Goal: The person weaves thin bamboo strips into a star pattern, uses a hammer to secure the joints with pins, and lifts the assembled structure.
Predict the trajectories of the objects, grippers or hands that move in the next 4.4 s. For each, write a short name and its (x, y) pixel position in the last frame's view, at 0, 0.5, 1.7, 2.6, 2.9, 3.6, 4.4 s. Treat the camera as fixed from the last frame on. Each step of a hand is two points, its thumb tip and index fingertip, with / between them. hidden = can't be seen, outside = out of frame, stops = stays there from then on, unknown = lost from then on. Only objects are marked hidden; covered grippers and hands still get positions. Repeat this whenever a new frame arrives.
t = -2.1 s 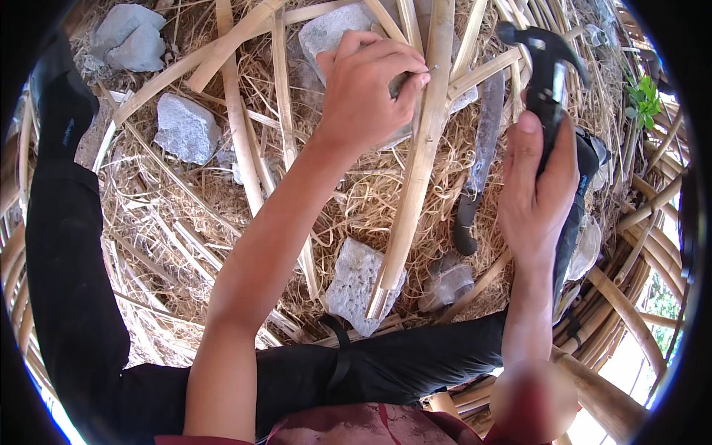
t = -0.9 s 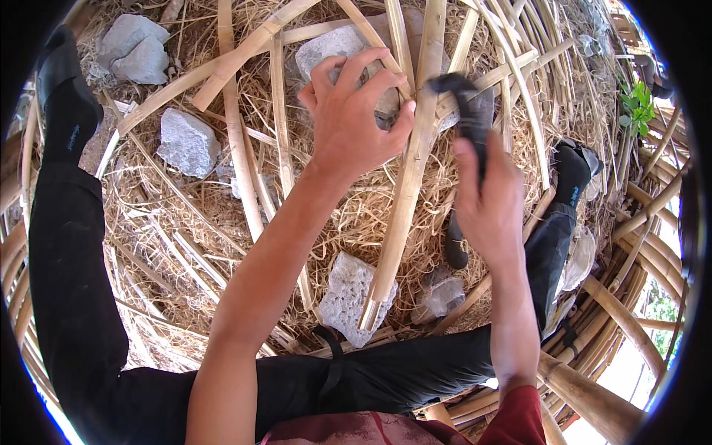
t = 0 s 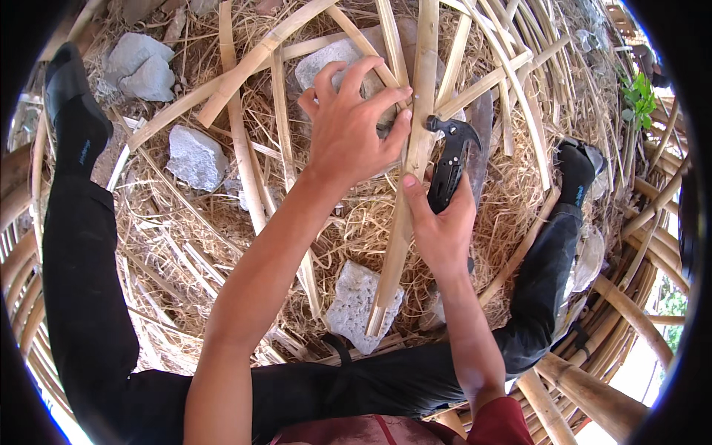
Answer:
black multi-tool hammer: (449, 165) (440, 165) (489, 118) (501, 110) (455, 122) (448, 125) (464, 119)
woven bamboo star frame: (426, 61) (427, 55) (420, 63) (426, 60) (426, 50) (429, 42) (426, 36)
left hand: (401, 117)/(403, 97) (402, 126)/(397, 98) (415, 145)/(390, 100) (421, 144)/(396, 104) (429, 143)/(385, 75) stops
right hand: (408, 176)/(429, 175) (403, 175)/(419, 177) (478, 141)/(491, 143) (485, 125)/(492, 129) (446, 142)/(461, 144) (438, 142)/(455, 131) (462, 133)/(468, 131)

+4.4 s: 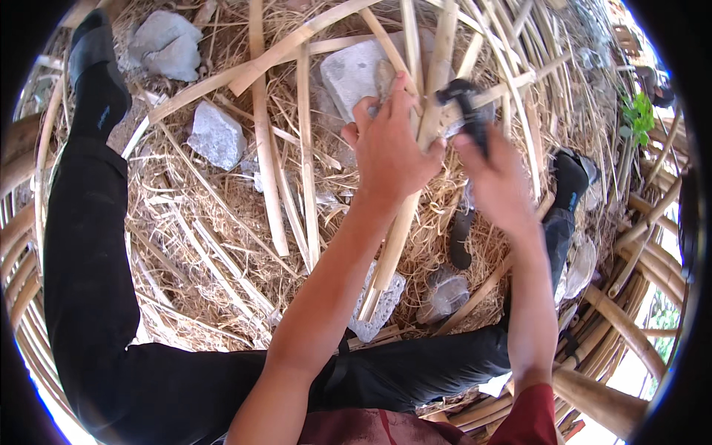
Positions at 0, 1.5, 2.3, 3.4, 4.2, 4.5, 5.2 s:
black multi-tool hammer: (472, 120) (509, 86) (479, 97) (451, 183) (464, 197) stops
woven bamboo star frame: (443, 47) (442, 53) (447, 37) (462, 22) (509, 26) (599, 41) hidden
left hand: (436, 138)/(403, 73) (433, 146)/(394, 83) (434, 139)/(398, 75) (399, 108)/(373, 79) (411, 115)/(402, 99) (478, 224)/(504, 174) (537, 428)/(611, 375)
right hand: (470, 131)/(474, 131) (490, 113)/(491, 119) (462, 112)/(467, 124) (470, 196)/(491, 183) (415, 209)/(382, 219) (452, 302)/(415, 274) (444, 390)/(425, 340)

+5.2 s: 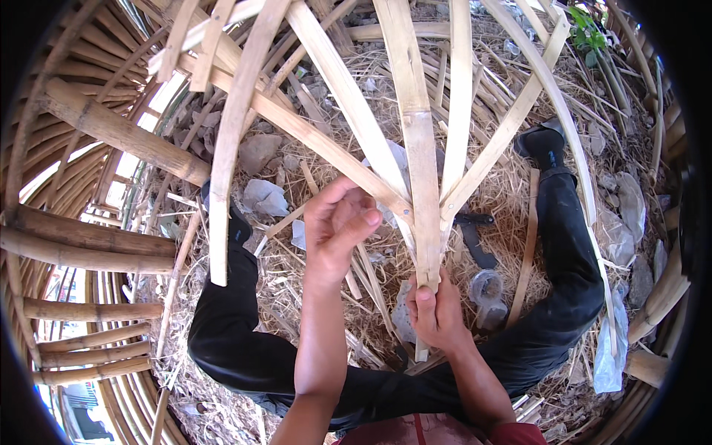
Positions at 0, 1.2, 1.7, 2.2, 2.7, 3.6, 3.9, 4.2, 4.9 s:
woven bamboo star frame: (407, 72) (362, 85) (375, 87) (394, 97) (379, 99) (434, 123) (432, 129) (445, 131) (437, 143)
left hand: (382, 218)/(374, 171) (161, 190)/(185, 173) (173, 192)/(195, 174) (203, 184)/(218, 175) (205, 186)/(216, 177) (358, 159)/(360, 159) (372, 175)/(373, 176) (384, 174)/(382, 175) (374, 183)/(374, 184)
right hand: (416, 290)/(414, 280) (426, 289)/(434, 273) (430, 292)/(435, 275) (434, 288)/(443, 268) (431, 287)/(439, 273) (501, 260)/(507, 255) (514, 234)/(519, 229) (520, 235)/(527, 231) (396, 187)/(395, 177)

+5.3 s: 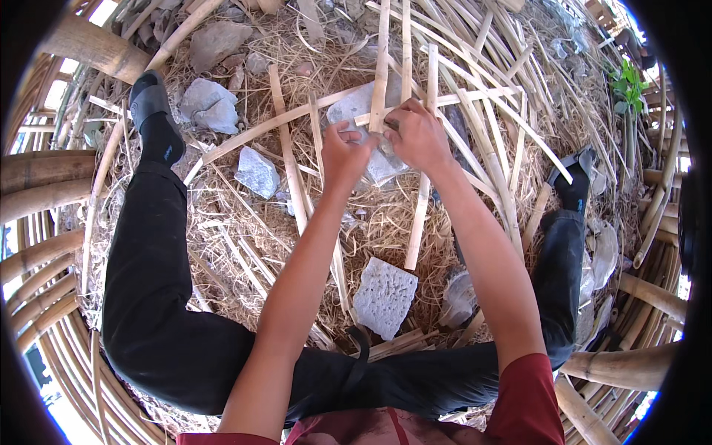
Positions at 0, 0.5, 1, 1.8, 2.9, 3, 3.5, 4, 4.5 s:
small flat tan stone: (385, 145) (370, 139) (363, 139) (371, 138) (380, 141) stops
left hand: (384, 139)/(344, 124) (383, 159)/(347, 97) (392, 161)/(348, 119) (374, 140)/(347, 123) (372, 125)/(367, 107) (373, 128)/(370, 109) (368, 129)/(368, 113) (363, 133)/(365, 113) (367, 124)/(364, 113)

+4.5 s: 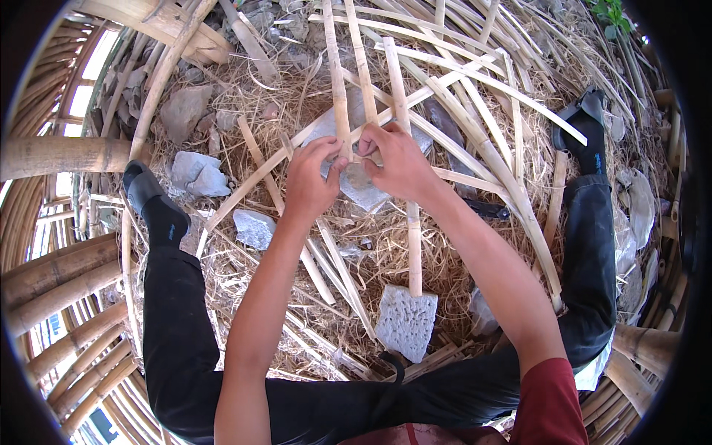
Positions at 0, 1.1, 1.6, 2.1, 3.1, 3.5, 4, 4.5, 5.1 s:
woven bamboo star frame: (434, 87) (434, 86) (434, 86) (421, 82) (425, 86) (423, 53) (417, 7) (286, 53) (428, 51)
left hand: (344, 157)/(338, 146) (315, 166)/(314, 149) (306, 163)/(300, 148) (317, 161)/(322, 163) (318, 158)/(325, 158) (302, 138)/(317, 140) (268, 148)/(278, 140) (223, 192)/(233, 191) (267, 128)/(279, 120)
right hand: (373, 159)/(368, 148) (475, 194)/(481, 142) (513, 174)/(534, 148) (501, 170)/(513, 188) (507, 217)/(519, 212) (517, 216)/(528, 213) (536, 228)/(550, 226) (526, 256)/(543, 247) (514, 208)/(528, 202)

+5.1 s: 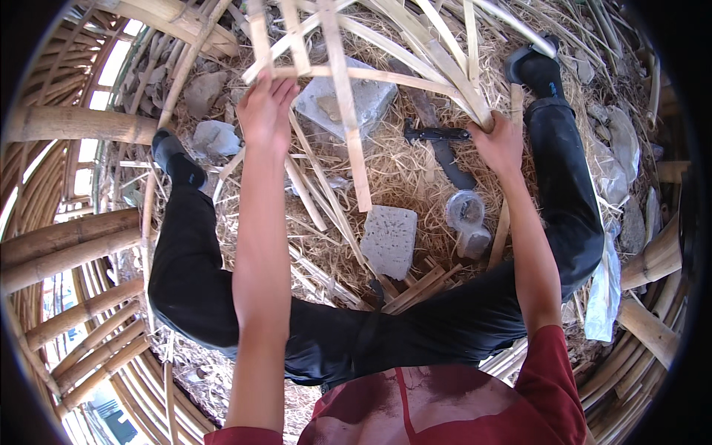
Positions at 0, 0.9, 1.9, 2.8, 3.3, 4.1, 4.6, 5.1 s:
woven bamboo star frame: (384, 22) (417, 29) (429, 54) (402, 40) (423, 42) (479, 86) (465, 79) (451, 73)
left hand: (267, 71)/(276, 71) (320, 37)/(326, 38) (313, 33)/(322, 33) (316, 42)/(314, 47) (319, 24)/(327, 29) (315, 24)/(323, 24) unknown
right hand: (471, 125)/(487, 124) (437, 179)/(444, 179) (431, 190)/(441, 181) (373, 262)/(367, 249) (365, 170)/(365, 161) (321, 231)/(327, 225) (340, 213)/(349, 205) (336, 210)/(339, 199)

